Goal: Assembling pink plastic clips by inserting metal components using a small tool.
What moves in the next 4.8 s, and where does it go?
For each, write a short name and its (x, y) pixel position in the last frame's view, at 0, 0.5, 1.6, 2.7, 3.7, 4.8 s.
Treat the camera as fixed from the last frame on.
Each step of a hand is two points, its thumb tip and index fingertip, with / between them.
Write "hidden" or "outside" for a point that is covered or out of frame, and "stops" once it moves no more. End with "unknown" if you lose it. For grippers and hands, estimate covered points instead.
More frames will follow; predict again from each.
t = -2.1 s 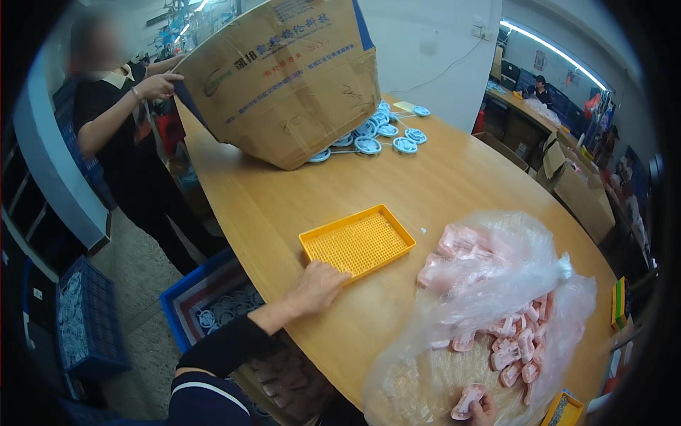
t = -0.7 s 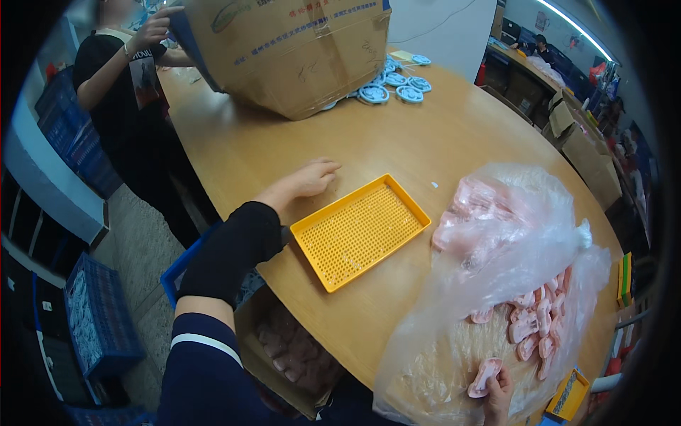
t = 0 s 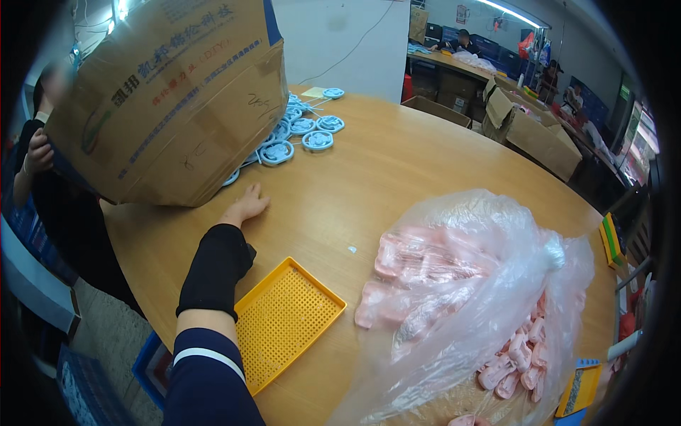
empty yellow perforated tray: (283, 322) (283, 322) (283, 322) (212, 415) (233, 397) (248, 317)
left hand: (267, 198)/(257, 182) (259, 255)/(265, 234) (216, 313)/(218, 296) outside outside/(215, 425) (208, 341)/(215, 330)
right hand: outside/(463, 422) outside/(467, 418) (334, 375)/(323, 341) (229, 312)/(232, 282) (227, 408)/(225, 368) outside

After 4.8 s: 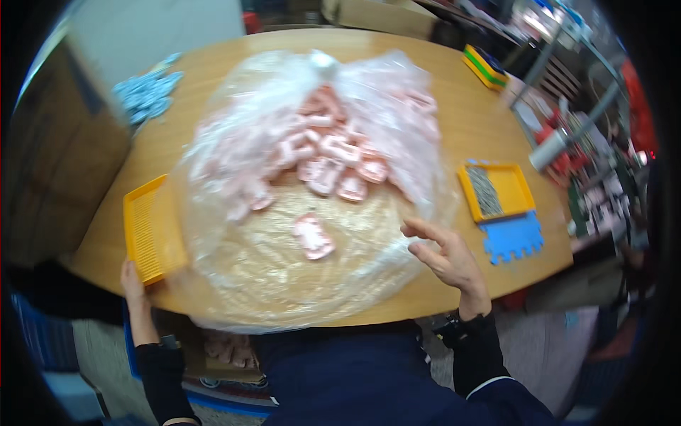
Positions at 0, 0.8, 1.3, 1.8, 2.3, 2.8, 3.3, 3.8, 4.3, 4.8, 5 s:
empty yellow perforated tray: (155, 229) (177, 197) stops
pink plastic casing: (313, 235) (324, 234) (322, 244) (324, 251) (283, 265) (310, 260) (315, 253) (298, 252) (306, 261) (330, 266) (328, 267)
small metal spring contact: hidden hidden (321, 204) (321, 204) (322, 215) (323, 229) (325, 235) (325, 235) (325, 234) (327, 245) (328, 246)
left hand: (133, 255)/(136, 248) (334, 252)/(320, 205) (334, 262)/(301, 209) (318, 248)/(318, 232) (258, 252)/(287, 241) (318, 253)/(304, 235) (326, 245)/(328, 240) (317, 252)/(317, 248) (299, 249)/(292, 227) (312, 256)/(317, 236) (313, 256)/(319, 237)
right hand: (418, 247)/(412, 223) (376, 240)/(374, 225) (328, 230)/(323, 217) (338, 233)/(327, 225) (327, 202)/(326, 198) (333, 223)/(327, 220) (333, 234)/(327, 231) (334, 244)/(328, 239) (337, 236)/(334, 232) (339, 245)/(339, 240) (340, 246)/(340, 241)

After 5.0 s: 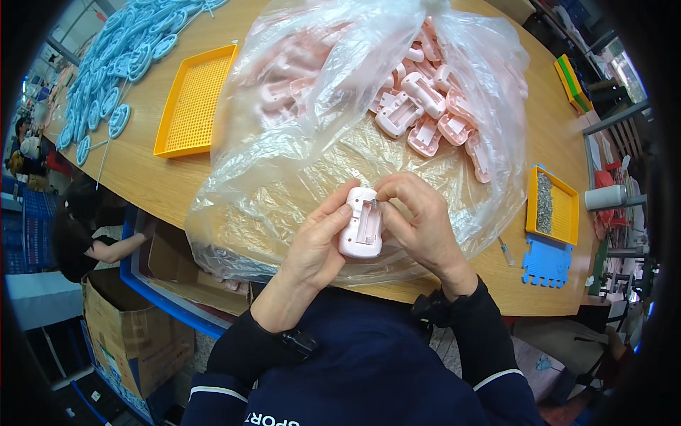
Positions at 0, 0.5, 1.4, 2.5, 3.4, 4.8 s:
pink plastic casing: (361, 223) (359, 222) (292, 191) (353, 212) (357, 211) (374, 219)
small metal spring contact: (373, 201) (367, 190) (357, 173) (368, 193) (367, 191) (387, 200)
left hand: (348, 206)/(360, 184) (349, 207)/(357, 185) (271, 176)/(292, 157) (341, 196)/(351, 174) (344, 196)/(354, 173) (363, 203)/(379, 180)
right hand: (386, 204)/(387, 198) (378, 205)/(381, 200) (373, 171)/(371, 162) (382, 195)/(388, 189) (380, 192)/(387, 187) (387, 204)/(393, 194)

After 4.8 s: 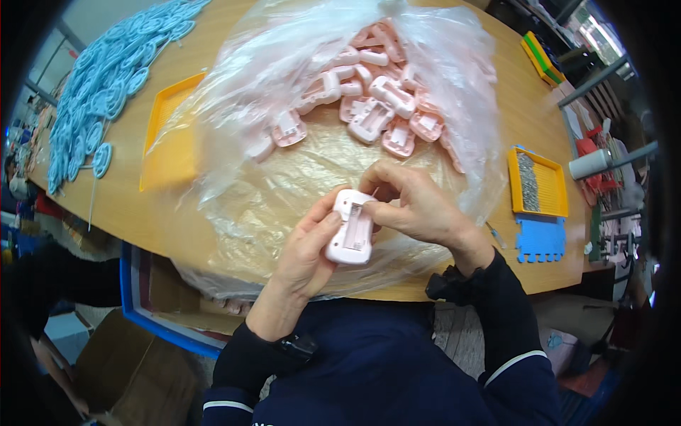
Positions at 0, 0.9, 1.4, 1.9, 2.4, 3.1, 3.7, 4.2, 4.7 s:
pink plastic casing: (351, 227) (344, 225) (343, 226) (343, 225) (339, 225) (325, 226) (324, 226) (328, 229) (340, 227)
small thin screwdriver: (496, 234) (410, 207) (351, 190) (349, 186) (343, 187) (333, 188) (340, 209) (342, 199) (344, 190)
left hand: (337, 214)/(349, 189) (331, 214)/(349, 197) (332, 222)/(336, 191) (326, 217)/(339, 208) (323, 217)/(342, 207) (312, 215)/(332, 205) (311, 212)/(329, 207) (322, 217)/(336, 211) (332, 221)/(337, 197)
right hand: (360, 210)/(365, 199) (429, 223)/(424, 201) (355, 210)/(352, 193) (354, 210)/(354, 197) (350, 210)/(349, 195) (343, 208)/(335, 196) (370, 223)/(348, 205) (369, 222)/(352, 209) (350, 212)/(344, 196)

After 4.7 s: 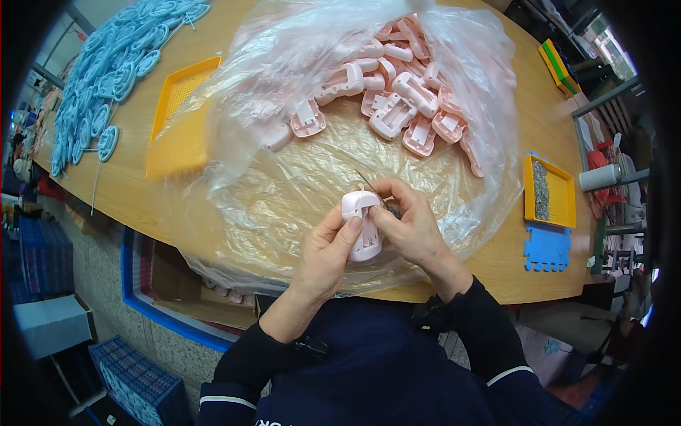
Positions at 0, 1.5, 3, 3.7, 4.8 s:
pink plastic casing: (362, 225) (411, 262) (373, 139) (370, 206) (388, 213)
small thin screwdriver: (370, 187) (403, 202) hidden (415, 159) (412, 188)
left hand: (356, 219)/(361, 194) (391, 252)/(395, 230) (363, 215)/(353, 170) (354, 216)/(356, 189) (369, 211)/(361, 190)
right hand: (373, 210)/(368, 192) (391, 227)/(372, 236) (396, 230)/(381, 191) (402, 178)/(386, 168) (400, 222)/(392, 186)

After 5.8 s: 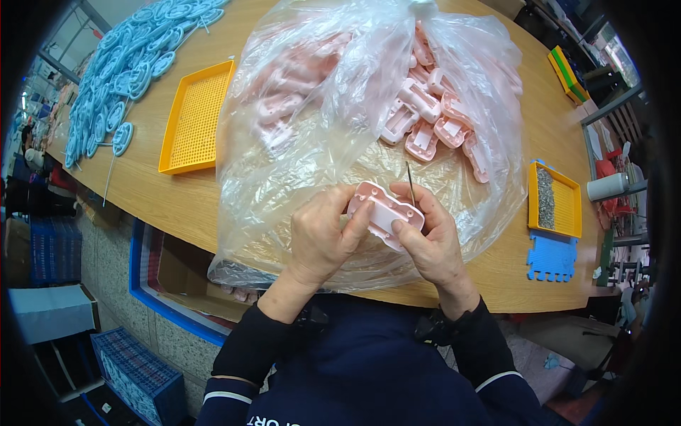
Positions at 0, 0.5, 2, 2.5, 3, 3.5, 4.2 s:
pink plastic casing: (384, 215) (390, 216) (369, 204) (285, 173) (307, 194) (360, 220) (369, 227)
small metal spring contact: hidden hidden hidden (370, 205) (371, 205) (393, 206) hidden
small thin screwdriver: (412, 186) (416, 189) (428, 196) (403, 190) (376, 199) (412, 196) (378, 217)
left hand: (367, 204)/(357, 191) (366, 198)/(364, 193) (346, 182)/(382, 182) (256, 158)/(299, 142) (277, 176)/(317, 166) (342, 201)/(366, 193) (356, 211)/(380, 200)
right hand: (397, 224)/(394, 188) (402, 224)/(399, 189) (435, 213)/(426, 190) (407, 199)/(404, 188) (384, 207)/(382, 197) (401, 209)/(393, 199) (390, 218)/(382, 203)

